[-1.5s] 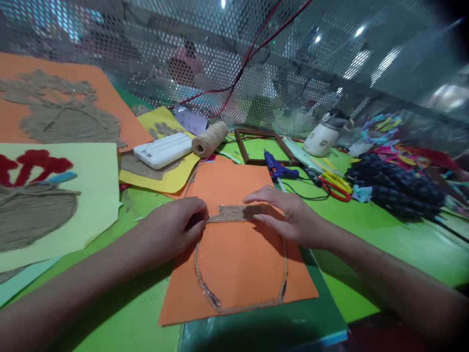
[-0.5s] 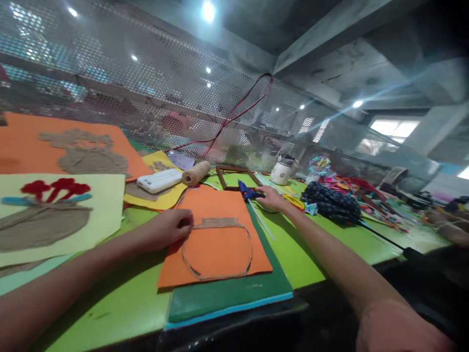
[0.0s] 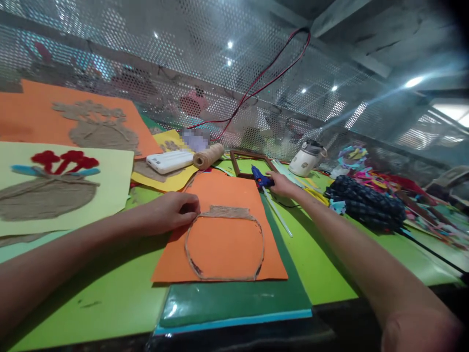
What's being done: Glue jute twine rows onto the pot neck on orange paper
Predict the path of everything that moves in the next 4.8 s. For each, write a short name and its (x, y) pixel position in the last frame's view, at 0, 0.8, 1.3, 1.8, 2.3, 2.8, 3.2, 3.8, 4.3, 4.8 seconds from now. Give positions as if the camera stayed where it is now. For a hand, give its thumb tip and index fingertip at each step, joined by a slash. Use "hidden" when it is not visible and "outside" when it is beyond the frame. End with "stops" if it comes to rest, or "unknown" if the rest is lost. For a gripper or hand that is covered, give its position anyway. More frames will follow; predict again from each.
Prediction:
blue hot glue gun: (260, 179) (262, 196) (233, 212) (229, 218) (228, 218) (227, 217) (231, 216) stops
right hand: (262, 186)/(263, 179) (257, 212)/(249, 209) (234, 224)/(235, 230) (230, 231)/(220, 218) (229, 229)/(223, 224) (227, 226)/(217, 217) (233, 226)/(231, 226) (233, 226)/(227, 221) (233, 225)/(230, 226) (234, 226)/(232, 227)

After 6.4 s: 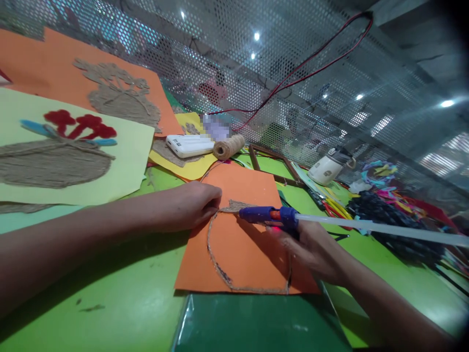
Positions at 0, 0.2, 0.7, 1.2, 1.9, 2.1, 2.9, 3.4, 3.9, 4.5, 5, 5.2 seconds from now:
blue hot glue gun: (272, 216) (270, 216) (277, 216) (260, 213) (255, 213) (254, 213) (289, 220) (282, 216) (295, 216) (296, 216) (296, 216) (300, 215)
right hand: (272, 231)/(269, 236) (269, 230)/(264, 234) (274, 227)/(270, 235) (256, 227)/(240, 217) (253, 227)/(239, 217) (250, 227)/(235, 214) (285, 228)/(268, 223) (278, 227)/(265, 227) (291, 224)/(300, 246) (291, 225)/(302, 246) (290, 225)/(300, 247) (293, 223)/(301, 248)

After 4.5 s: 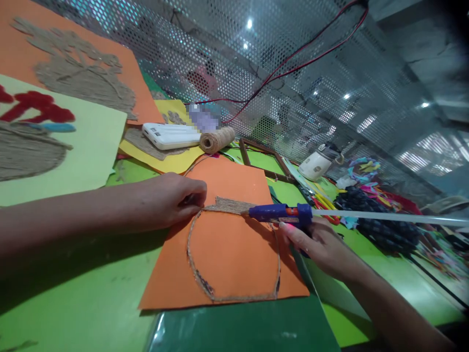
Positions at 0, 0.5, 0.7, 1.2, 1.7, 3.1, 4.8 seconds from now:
blue hot glue gun: (286, 214) (286, 214) (290, 213) (287, 214) (285, 213) (281, 175) (286, 171)
right hand: (280, 223)/(292, 246) (279, 223)/(290, 246) (283, 221)/(291, 247) (282, 225)/(289, 244) (281, 223)/(287, 246) (280, 178)/(280, 170) (251, 214)/(259, 217)

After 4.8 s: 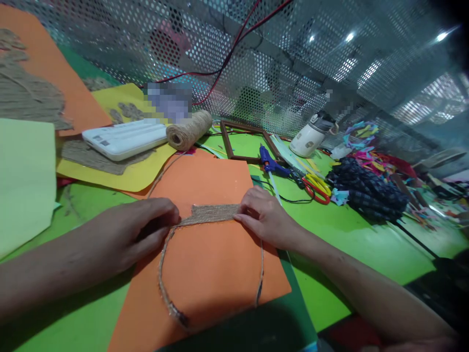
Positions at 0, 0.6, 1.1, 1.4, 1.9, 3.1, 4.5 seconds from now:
left hand: (168, 224)/(167, 229) (172, 226)/(172, 230) (174, 225)/(173, 234) (174, 225)/(172, 237) stops
right hand: (235, 215)/(242, 219) (232, 218)/(240, 220) (235, 216)/(242, 219) (239, 215)/(240, 217) (229, 218)/(234, 222) (228, 219)/(227, 220) (227, 226)/(223, 231)

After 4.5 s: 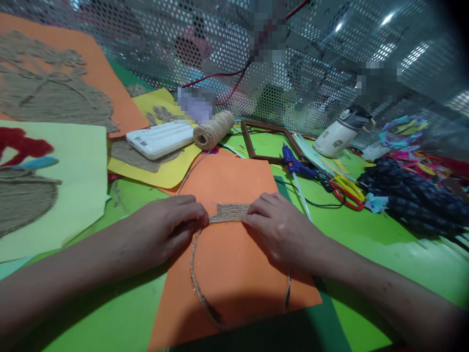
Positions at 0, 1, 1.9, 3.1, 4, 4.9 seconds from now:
right hand: (251, 225)/(247, 230) (245, 231)/(225, 223) (246, 229)/(223, 225) (251, 230)/(220, 228) (264, 231)/(227, 217) (245, 228)/(217, 223)

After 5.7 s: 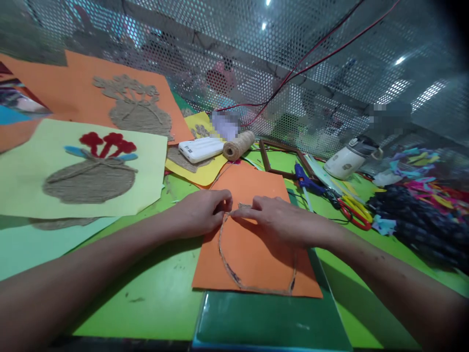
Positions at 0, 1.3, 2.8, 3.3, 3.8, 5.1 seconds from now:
orange paper with twine pot outline: (253, 232) (253, 232) (253, 232) (238, 236) (249, 232) (255, 222)
jute twine strand: (228, 214) (231, 215) (260, 249) stops
left hand: (221, 213)/(225, 215) (222, 212)/(225, 219) (214, 195)/(224, 203) (225, 182)/(221, 177) (238, 194)/(234, 186) (242, 193)/(250, 178)
right hand: (260, 225)/(232, 218) (243, 227)/(236, 225) (308, 204)/(309, 200) (289, 203)/(297, 199) (287, 200)/(292, 183) (283, 183)/(284, 177)

